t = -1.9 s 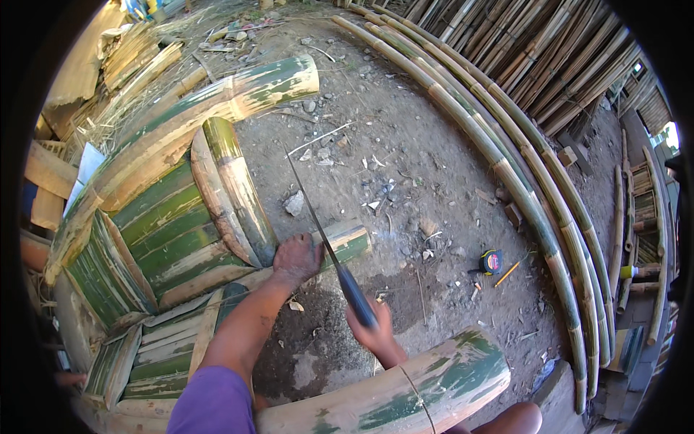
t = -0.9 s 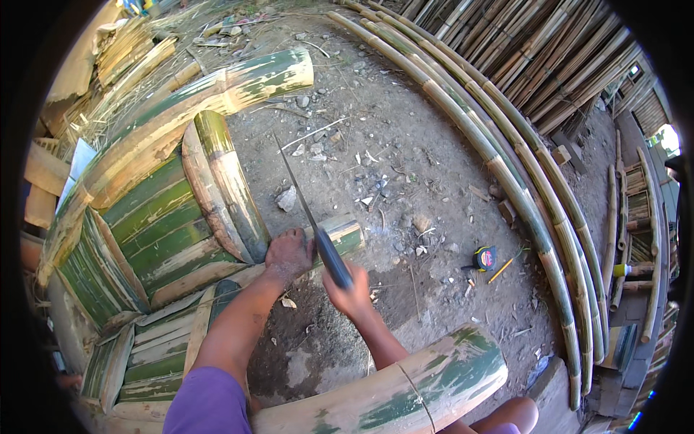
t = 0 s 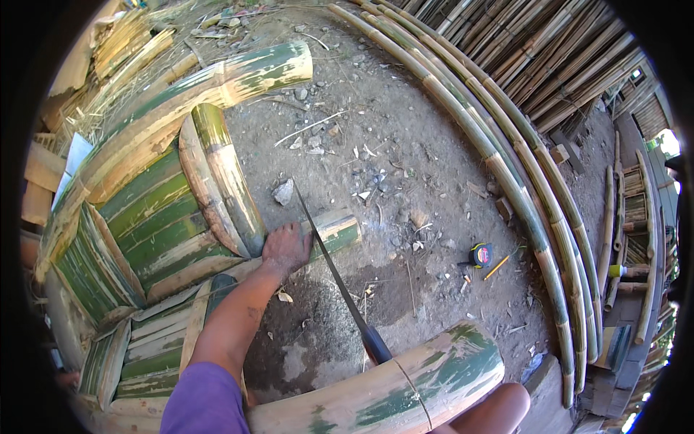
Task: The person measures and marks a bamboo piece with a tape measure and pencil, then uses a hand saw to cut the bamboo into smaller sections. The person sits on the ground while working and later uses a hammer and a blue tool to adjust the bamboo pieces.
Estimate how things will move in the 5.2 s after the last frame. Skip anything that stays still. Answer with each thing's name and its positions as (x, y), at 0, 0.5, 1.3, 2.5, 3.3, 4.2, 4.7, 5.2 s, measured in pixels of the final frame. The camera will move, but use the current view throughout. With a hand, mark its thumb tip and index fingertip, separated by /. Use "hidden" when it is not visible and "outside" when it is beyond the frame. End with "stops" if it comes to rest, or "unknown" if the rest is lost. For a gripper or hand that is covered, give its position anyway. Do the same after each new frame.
hand saw: (338, 280) (338, 281) (332, 270) (341, 287) (317, 235) (302, 201) stops
right hand: (349, 339)/(354, 335) (351, 344)/(356, 343) (342, 327)/(345, 322) (351, 338)/(352, 329) (331, 296)/(337, 299) (317, 262)/(323, 264) stops

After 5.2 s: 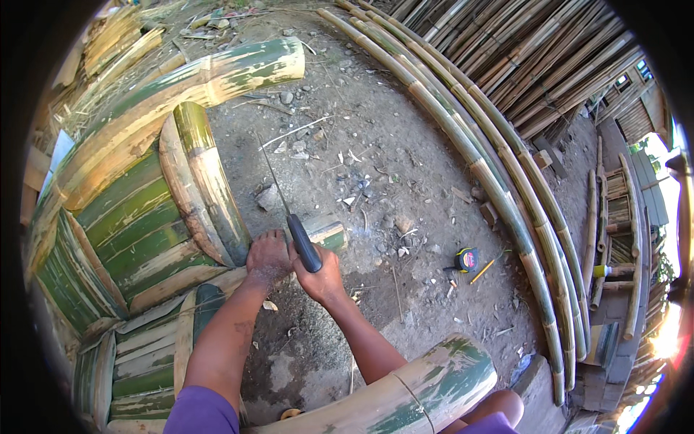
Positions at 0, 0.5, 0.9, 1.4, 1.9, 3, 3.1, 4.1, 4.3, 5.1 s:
hand saw: (285, 206) (290, 215) (315, 268) (300, 232) (324, 288) (327, 293) (311, 256) (312, 260) (315, 265) (399, 253)
right hand: (305, 272)/(311, 275) (311, 284)/(317, 286) (334, 326)/(338, 322) (315, 299)/(322, 300) (350, 364)/(358, 368) (357, 362)/(361, 363) (339, 337)/(342, 337) (332, 334)/(340, 338) (346, 352)/(355, 356) (401, 321)/(410, 314)

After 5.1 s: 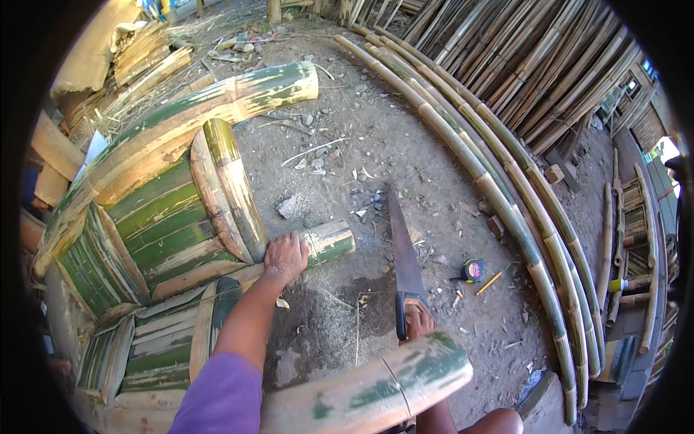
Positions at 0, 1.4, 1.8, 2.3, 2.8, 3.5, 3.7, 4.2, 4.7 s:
hand saw: (406, 263) (403, 244) (403, 244) (403, 244) (403, 244) (403, 244) (403, 244) (403, 244) (409, 272)
bamboo chair frame: (173, 293) (157, 285) (167, 296) (163, 298) (166, 302) (192, 335) (196, 333) (194, 343) (194, 343)
left hand: (304, 244)/(293, 239) (148, 295)/(153, 303) (111, 334)/(113, 340) (94, 383)/(103, 355) (110, 381)/(118, 354) (139, 421)/(148, 393) (132, 409)/(142, 382) (410, 349)/(406, 353) (406, 331)/(394, 333)
right hand: (405, 327)/(415, 320) (435, 267)/(453, 290) (440, 254)/(466, 271) (442, 248)/(450, 270) (454, 247)/(461, 270) (492, 230)/(499, 253) (479, 214)/(488, 240) (499, 263)/(496, 284) (458, 315)/(462, 324)

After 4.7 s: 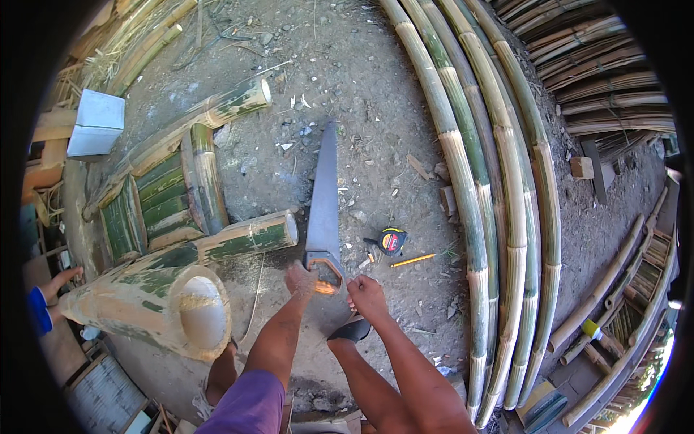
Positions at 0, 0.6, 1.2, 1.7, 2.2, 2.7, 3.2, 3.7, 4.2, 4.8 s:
hand saw: (323, 217) hidden hidden hidden hidden hidden (190, 48) (224, 90) (238, 57) (234, 58)
left hand: (313, 271)/(304, 267) (206, 50)/(322, 222) unknown

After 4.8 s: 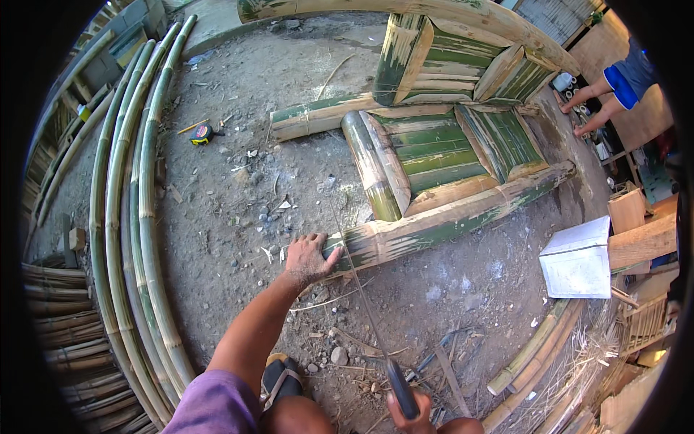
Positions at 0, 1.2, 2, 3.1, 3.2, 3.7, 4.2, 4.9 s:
hand saw: (374, 328) (341, 228) (379, 338) (381, 341) (362, 294) (367, 313) (373, 327) (342, 230)
right hand: (388, 388)/(389, 384) (354, 297)/(358, 307) (391, 407)/(394, 396) (393, 403)/(394, 399) (368, 348)/(370, 349) (376, 370)/(377, 370) (389, 387)/(388, 384) (353, 302)/(357, 310)

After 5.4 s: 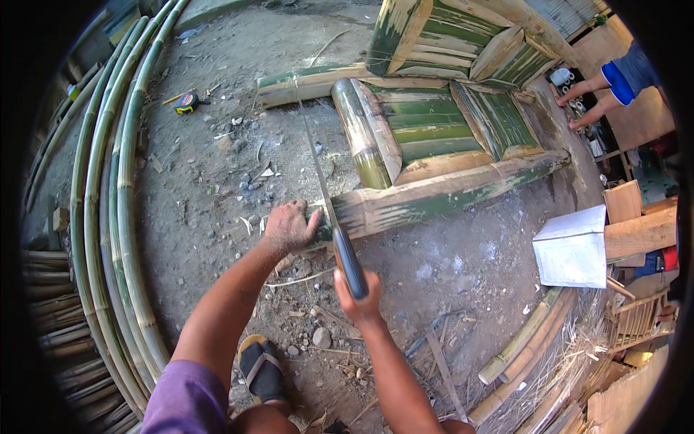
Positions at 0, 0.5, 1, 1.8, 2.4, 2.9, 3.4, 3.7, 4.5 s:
hand saw: (330, 206) (330, 205) (337, 235) (356, 298) (364, 317) (365, 319) (361, 315) (326, 212) (356, 314)
left hand: (319, 211)/(300, 211) (319, 211)/(300, 210) (318, 211)/(302, 209) (319, 210)/(300, 210) (319, 211)/(301, 209) (317, 210)/(301, 210) (316, 207)/(300, 205) (314, 205)/(298, 204) (305, 206)/(295, 200)
right hand: (341, 285)/(345, 295) (337, 282)/(343, 292) (346, 300)/(348, 308) (371, 375)/(372, 365) (382, 389)/(382, 376) (378, 390)/(380, 379) (378, 389)/(380, 375) (332, 282)/(335, 289) (371, 382)/(378, 357)

